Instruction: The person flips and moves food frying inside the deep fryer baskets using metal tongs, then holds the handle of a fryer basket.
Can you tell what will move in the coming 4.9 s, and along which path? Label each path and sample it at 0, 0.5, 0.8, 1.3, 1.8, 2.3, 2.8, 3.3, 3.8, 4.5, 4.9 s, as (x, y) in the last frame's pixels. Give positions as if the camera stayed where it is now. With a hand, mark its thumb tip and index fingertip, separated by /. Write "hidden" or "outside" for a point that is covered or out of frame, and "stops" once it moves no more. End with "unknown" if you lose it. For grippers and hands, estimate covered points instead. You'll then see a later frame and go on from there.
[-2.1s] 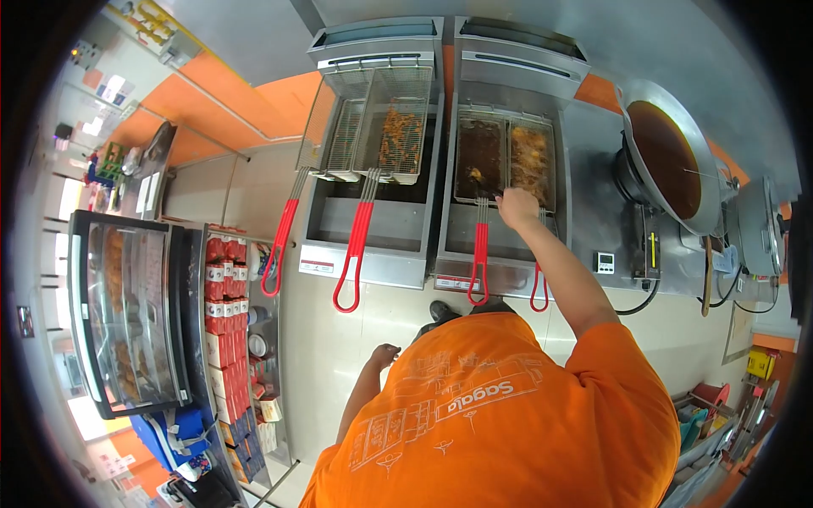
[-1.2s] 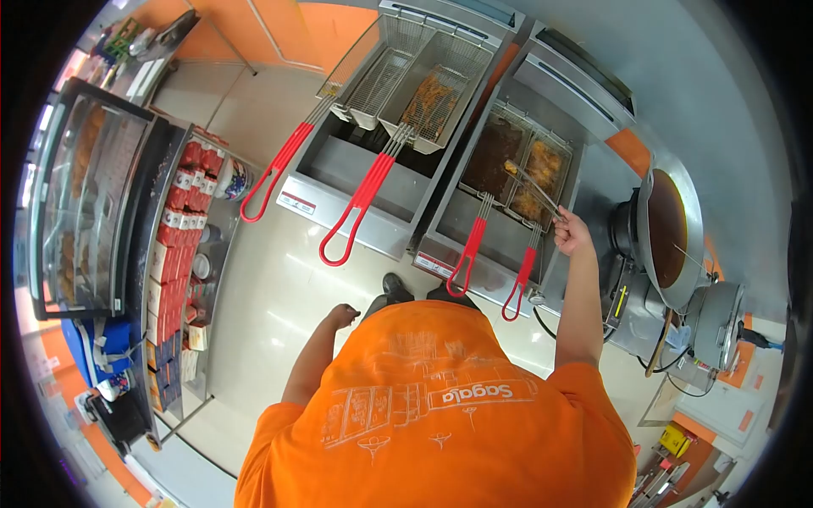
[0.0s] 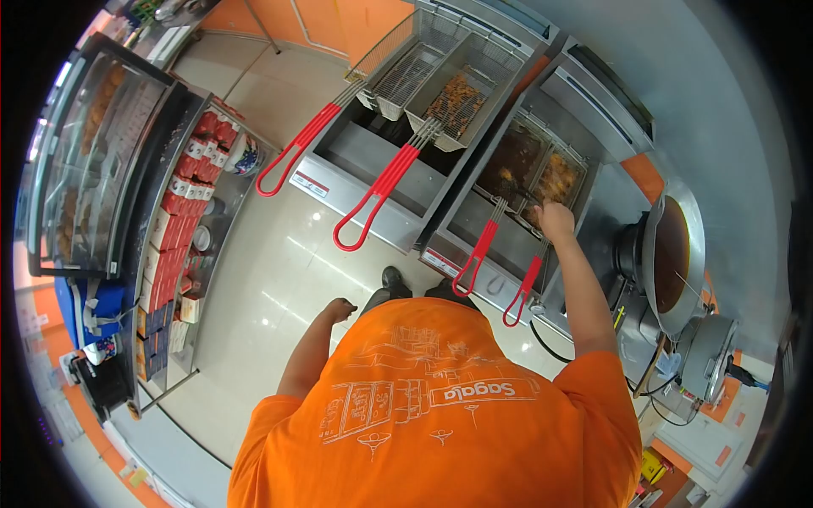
metal tongs: (523, 196) (524, 192) (543, 202) (564, 233) (566, 214) (569, 241) (564, 234) (575, 238) (580, 244) (576, 217) (569, 222)
small golden fried food piece: (506, 174) (504, 173) (515, 174) (533, 176) stops
left hand: (358, 308)/(351, 313) (357, 305)/(351, 309) (354, 306)/(350, 310) (361, 311)/(356, 314) (406, 322)/(400, 322) (406, 350)/(401, 350) (422, 339)/(416, 340) (420, 337)/(412, 340) (413, 332)/(408, 333) (419, 339)/(412, 342) (404, 343)/(399, 341)
right hand: (538, 207)/(549, 209) (536, 211)/(547, 211) (550, 215)/(564, 219) (574, 238)/(584, 248) (562, 235)/(565, 237) (572, 250)/(577, 252) (567, 239)/(568, 247) (580, 242)/(582, 247) (588, 252)/(589, 259) (577, 222)/(577, 229) (574, 226)/(575, 233)

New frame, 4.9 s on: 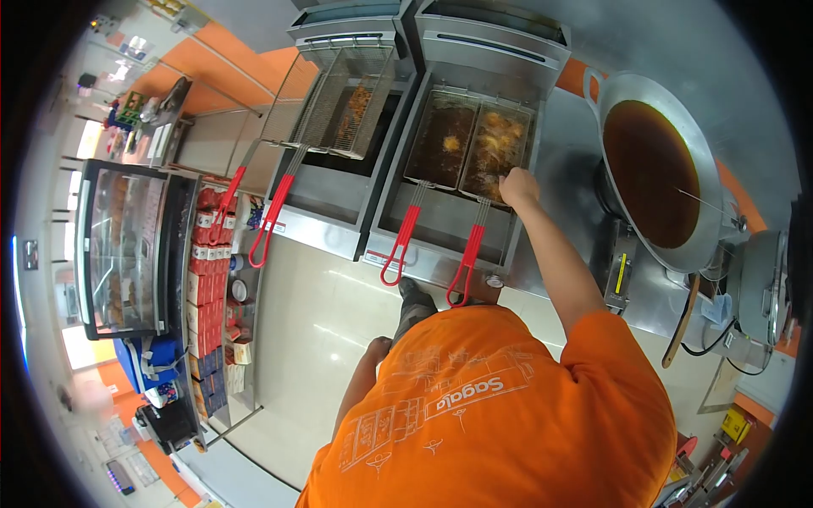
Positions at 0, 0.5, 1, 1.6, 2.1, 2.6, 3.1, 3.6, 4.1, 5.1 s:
metal tongs: (499, 175) (507, 177) (512, 161) (501, 152) (497, 163) (512, 148) (506, 141) (522, 151) (508, 157) (499, 135)
battered fried chicken piece: hidden hidden hidden hidden hidden hidden (501, 126) (504, 134) (487, 136) hidden
right hand: (505, 177)/(513, 184) (519, 190)/(529, 193) (517, 162)/(527, 174) (505, 156)/(513, 165) (507, 179)/(519, 185) (520, 150)/(524, 159) (511, 144)/(515, 158) (537, 160)/(540, 177) (514, 163)/(523, 170) (513, 143)/(524, 153)

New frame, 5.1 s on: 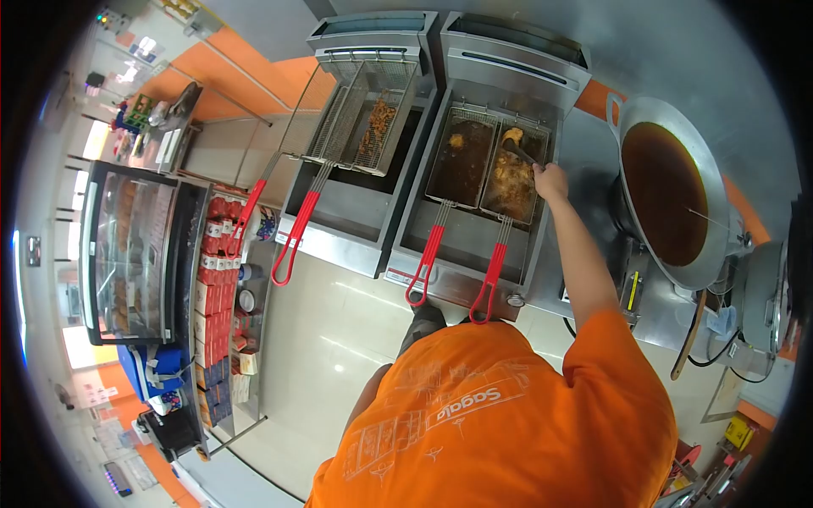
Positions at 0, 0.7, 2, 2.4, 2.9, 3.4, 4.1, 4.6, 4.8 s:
metal tongs: (522, 156) (541, 157) (450, 181) (467, 195) (462, 187) (457, 186) (454, 190) (463, 185) (470, 181)
small golden fried food piece: (456, 140) (456, 140) (449, 159) (465, 162) (459, 146) (452, 149) (454, 176) stops
right hand: (536, 165)/(545, 174) (550, 166)/(553, 185) (460, 195)/(472, 201) (477, 220)/(491, 228) (473, 224)/(486, 228) (467, 216)/(482, 218) (460, 197)/(471, 200) (474, 196)/(473, 196) (474, 196)/(474, 197)

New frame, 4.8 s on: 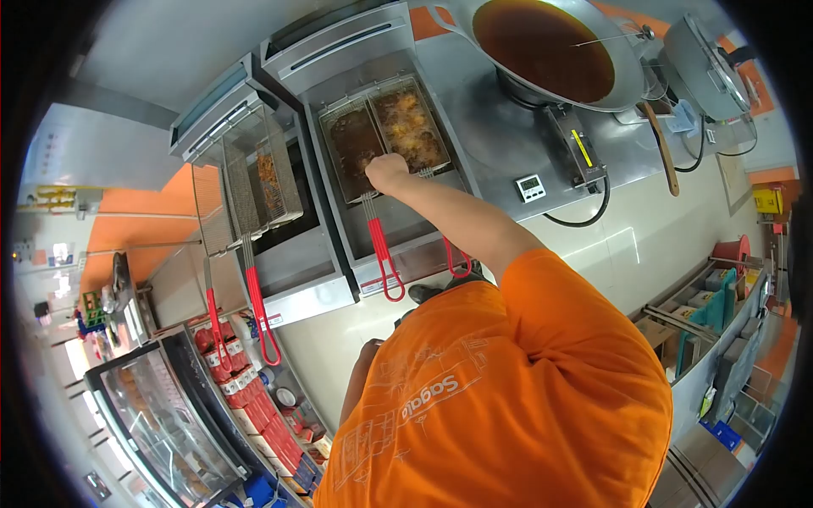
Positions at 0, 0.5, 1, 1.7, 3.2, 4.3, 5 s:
metal tongs: (368, 165) (369, 168) (374, 170) (373, 182) (375, 177) (369, 172) (371, 158)
left hand: (391, 343)/(387, 345) (411, 343)/(407, 344) (433, 347)/(429, 349) (433, 349)/(431, 352) (422, 349)/(425, 352) stops
right hand: (380, 175)/(382, 176) (382, 171)/(384, 173) (382, 169)/(395, 165) (382, 177)/(393, 167) (386, 175)/(392, 165) (379, 167)/(394, 162) (382, 158)/(398, 150)

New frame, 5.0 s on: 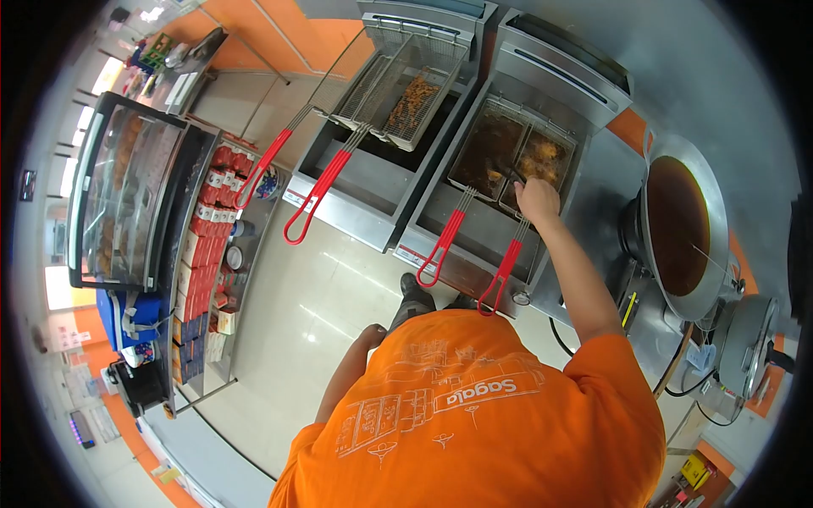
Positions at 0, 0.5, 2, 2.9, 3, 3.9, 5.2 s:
metal tongs: (511, 174) (502, 185) (501, 189) (493, 190) (495, 189) (493, 174) (510, 171)
small golden fried food piece: (494, 175) (494, 170) (463, 173) (463, 173) (463, 173) (486, 162) (483, 168)
right hand: (519, 183)/(532, 189) (511, 193)/(514, 193) (516, 194)/(528, 199) (502, 195)/(513, 192) (505, 195)/(516, 193) (507, 188)/(508, 184) (523, 182)/(537, 189)

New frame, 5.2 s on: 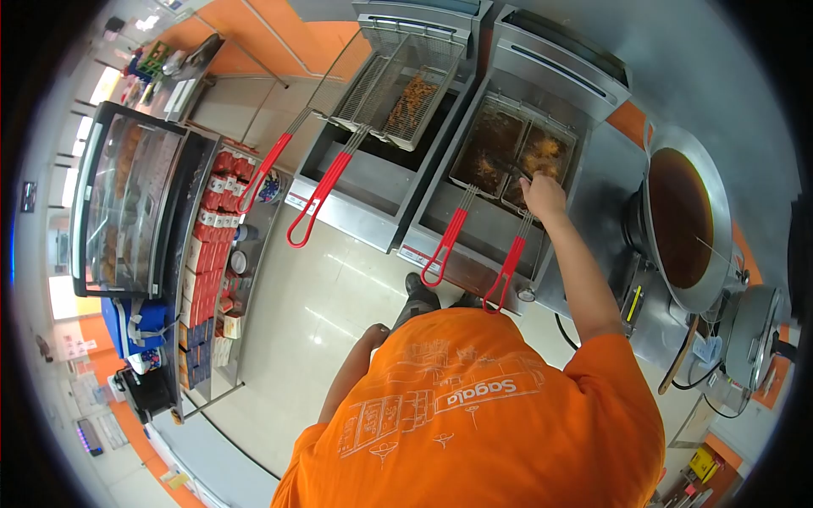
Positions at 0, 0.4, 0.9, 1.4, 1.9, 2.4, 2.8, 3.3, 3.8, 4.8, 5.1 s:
metal tongs: (511, 168) (507, 180) (502, 177) (494, 175) (505, 175) (507, 171) (515, 163) (505, 179) (494, 173) (512, 179) (506, 175)
right hand: (525, 178)/(538, 185) (515, 188)/(528, 189) (508, 181)/(516, 180) (502, 180)/(513, 183) (519, 173)/(530, 185) (522, 176)/(534, 189) (525, 173)/(537, 184) (514, 188)/(518, 184) (504, 180)/(516, 184) (525, 175)/(524, 184) (520, 172)/(519, 179)

